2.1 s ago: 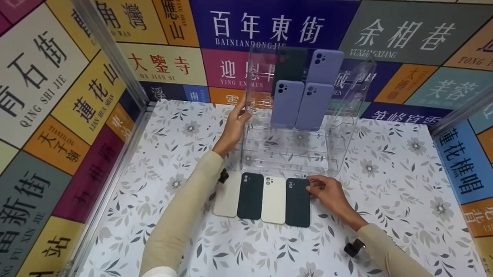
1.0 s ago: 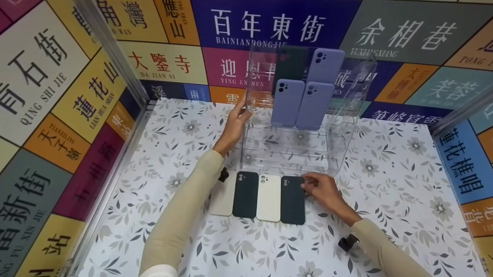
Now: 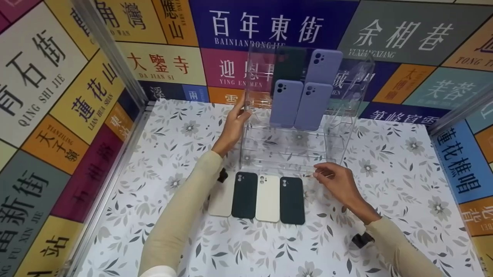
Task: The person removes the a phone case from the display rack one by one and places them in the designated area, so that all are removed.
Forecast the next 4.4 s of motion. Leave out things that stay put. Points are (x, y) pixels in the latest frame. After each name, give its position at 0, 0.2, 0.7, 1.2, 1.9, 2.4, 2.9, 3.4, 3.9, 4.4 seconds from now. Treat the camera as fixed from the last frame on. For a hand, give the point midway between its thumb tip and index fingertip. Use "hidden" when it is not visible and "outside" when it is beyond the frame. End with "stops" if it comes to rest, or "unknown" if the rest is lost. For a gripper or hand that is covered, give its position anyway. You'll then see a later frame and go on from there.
right hand: (319, 166) (324, 163) (336, 144) (345, 124) (346, 108) (342, 98) (337, 89) (333, 88) (336, 89) (345, 88)

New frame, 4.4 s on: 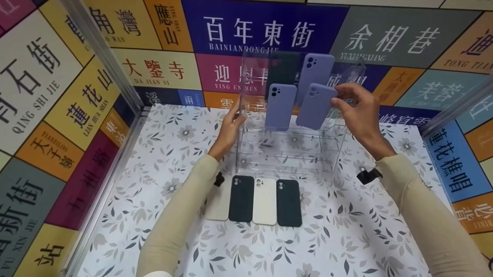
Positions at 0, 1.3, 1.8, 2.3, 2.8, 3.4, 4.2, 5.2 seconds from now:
purple phone case: (316, 107) (321, 129) (318, 140) (319, 154) (321, 167) (318, 184) (315, 200) (312, 205)
right hand: (337, 91) (343, 115) (339, 125) (338, 139) (339, 151) (335, 166) (330, 178) (324, 182)

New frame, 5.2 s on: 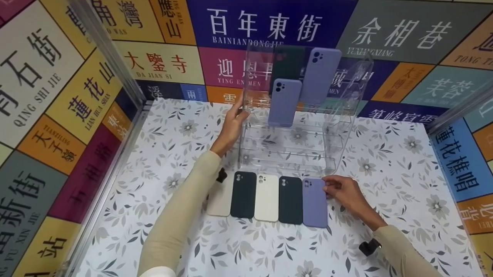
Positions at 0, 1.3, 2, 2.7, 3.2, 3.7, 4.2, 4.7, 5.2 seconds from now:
right hand: (327, 180) (330, 175) (341, 157) (349, 135) (348, 121) (340, 112) (329, 102) (319, 97) (312, 90)

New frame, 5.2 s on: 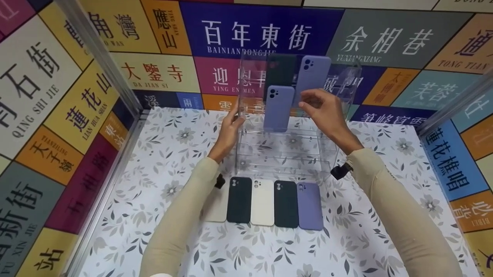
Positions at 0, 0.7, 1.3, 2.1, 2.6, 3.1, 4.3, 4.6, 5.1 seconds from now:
purple phone case: (279, 109) (279, 108) (279, 112) (296, 118) (305, 129) (319, 135) (333, 162) (335, 169) (334, 180)
right hand: (304, 96) (299, 90) (297, 95) (315, 104) (324, 114) (340, 120) (353, 146) (354, 152) (352, 163)

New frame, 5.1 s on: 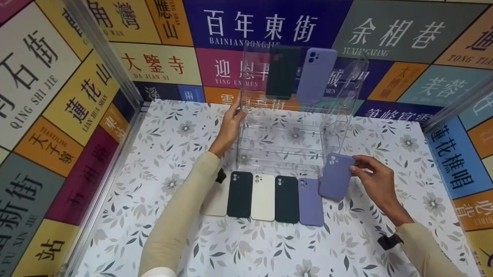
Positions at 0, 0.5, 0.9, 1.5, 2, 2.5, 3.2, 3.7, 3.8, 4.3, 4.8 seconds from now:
purple phone case: (337, 176) (338, 185) (338, 193) (336, 203) stops
right hand: (355, 159) (356, 166) (354, 172) (350, 180) (347, 181) (346, 181) (349, 178) (357, 165) (359, 162) (365, 149) (370, 130)

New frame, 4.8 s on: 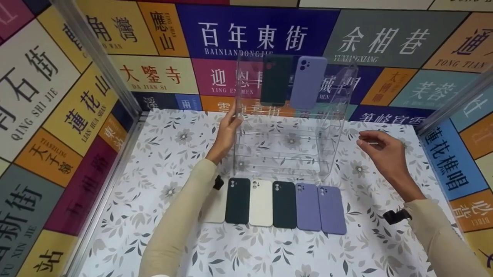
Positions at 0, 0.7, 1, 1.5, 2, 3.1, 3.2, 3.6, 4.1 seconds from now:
right hand: (363, 134) (363, 114) (360, 109) (353, 97) (343, 85) (329, 65) (328, 64) (326, 63) (330, 64)

